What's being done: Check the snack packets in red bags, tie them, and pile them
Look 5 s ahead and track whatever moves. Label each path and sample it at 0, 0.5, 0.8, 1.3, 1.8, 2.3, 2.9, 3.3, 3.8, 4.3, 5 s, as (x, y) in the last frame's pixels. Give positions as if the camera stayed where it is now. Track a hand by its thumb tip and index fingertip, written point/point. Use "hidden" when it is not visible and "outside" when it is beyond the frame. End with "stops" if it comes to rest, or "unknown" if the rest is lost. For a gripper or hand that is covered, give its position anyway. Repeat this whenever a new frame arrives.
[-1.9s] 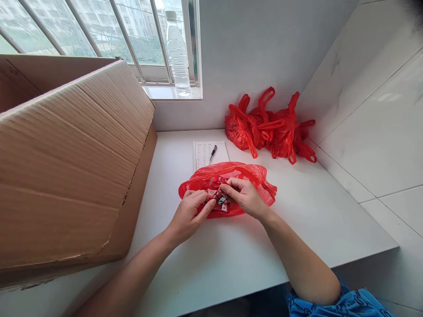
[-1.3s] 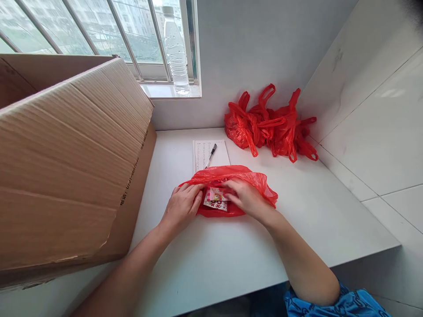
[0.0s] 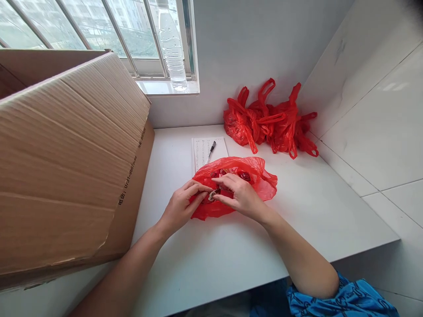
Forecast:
red plastic bag of snacks: (231, 183) (227, 185) (224, 187) (228, 182) (233, 190) (234, 195) (218, 208) (204, 209) (211, 208) (208, 213) (207, 211)
dark red and white snack packet: (215, 194) (229, 196) (229, 196) hidden hidden hidden hidden hidden hidden hidden hidden
left hand: (204, 193)/(212, 192) (193, 186)/(192, 172) (190, 211)/(184, 203) (151, 164)/(136, 156) (177, 126)/(180, 110) (227, 165)/(227, 153) (213, 163)/(220, 159) (174, 176)/(175, 174) (206, 204)/(202, 184) (210, 209)/(208, 182) (209, 209)/(209, 184)
right hand: (216, 195)/(212, 182) (232, 185)/(227, 178) (264, 187)/(272, 173) (301, 122)/(298, 128) (244, 156)/(245, 110) (242, 135)/(226, 137) (226, 169)/(220, 172) (268, 230)/(264, 228) (222, 222)/(222, 172) (206, 216)/(205, 177) (206, 218)/(205, 181)

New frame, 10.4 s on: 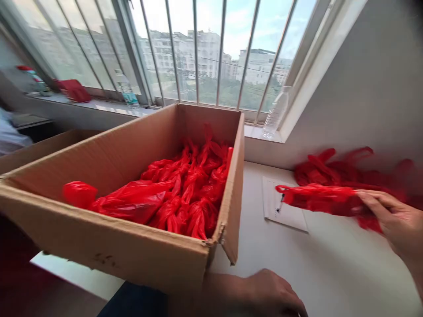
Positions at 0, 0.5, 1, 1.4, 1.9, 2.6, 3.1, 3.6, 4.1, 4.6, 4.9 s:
red plastic bag of snacks: (327, 199) (314, 248) (303, 251) (312, 260) (320, 225) (317, 228) (338, 240) (325, 244) (314, 240) (312, 239) (328, 246)
left hand: outside (317, 277)/(326, 281) (305, 233)/(301, 230) (311, 227)/(305, 230) (290, 209)/(284, 205) (291, 208)/(288, 199) (306, 246)/(302, 254) (341, 279)/(314, 273) (297, 250)/(298, 234) (304, 250)/(297, 239) (324, 243)/(318, 235)
right hand: (369, 201)/(363, 199) (351, 232)/(339, 233) (316, 236)/(311, 228) (320, 237)/(316, 227) (366, 241)/(362, 239) (374, 235)/(370, 238) (390, 235)/(379, 227) (330, 245)/(330, 245) (333, 256)/(335, 249) (323, 248)/(319, 237) (323, 257)/(317, 237)

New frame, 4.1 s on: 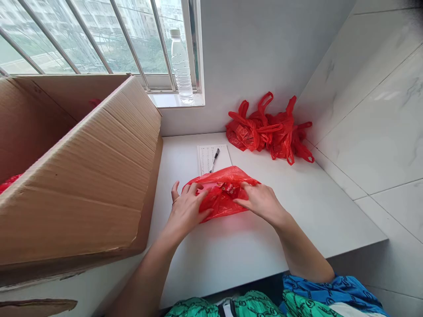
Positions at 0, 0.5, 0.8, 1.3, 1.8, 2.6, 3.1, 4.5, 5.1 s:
red Milk snack packet: (229, 188) (230, 187) (222, 193) (216, 195) (222, 183) hidden hidden hidden hidden
left hand: (211, 206)/(211, 193) (215, 203)/(210, 197) (218, 193)/(217, 189) (209, 187)/(208, 193) (214, 191)/(213, 196) (204, 196)/(204, 198) (207, 201)/(200, 210) (206, 193)/(209, 190) (208, 190)/(211, 186)
right hand: (235, 197)/(239, 191) (229, 194)/(228, 187) (218, 205)/(217, 190) (222, 196)/(220, 196) (227, 185)/(223, 181) (234, 185)/(230, 179) (221, 205)/(224, 199) (228, 198)/(224, 196) (228, 199)/(228, 181)

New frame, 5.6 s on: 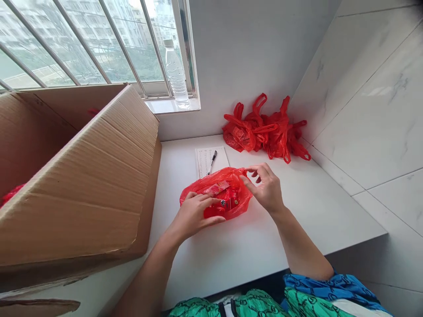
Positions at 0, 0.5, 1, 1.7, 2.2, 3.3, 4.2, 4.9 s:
red plastic bag of snacks: (219, 195) (219, 208) (219, 204) (222, 192) (223, 191) (217, 193) (218, 198) (219, 198)
left hand: (224, 216)/(221, 200) (214, 232)/(210, 217) (150, 157)/(162, 168) (223, 177)/(213, 142) (224, 177)/(224, 184) (190, 168)/(190, 164) (215, 191)/(214, 178) (216, 193)/(216, 181)
right hand: (242, 178)/(244, 171) (246, 184)/(251, 187) (269, 138)/(255, 145) (221, 155)/(218, 157) (229, 149)/(215, 158) (257, 207)/(267, 221) (216, 200)/(215, 175) (216, 203)/(214, 180)

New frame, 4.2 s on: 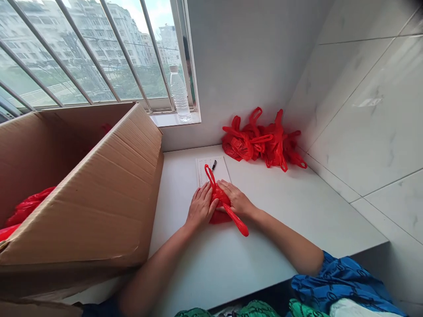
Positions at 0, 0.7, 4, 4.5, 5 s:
right hand: (217, 208)/(216, 183) (217, 211)/(215, 189) (226, 201)/(229, 208) (227, 197)/(228, 204) (237, 154)/(237, 150)

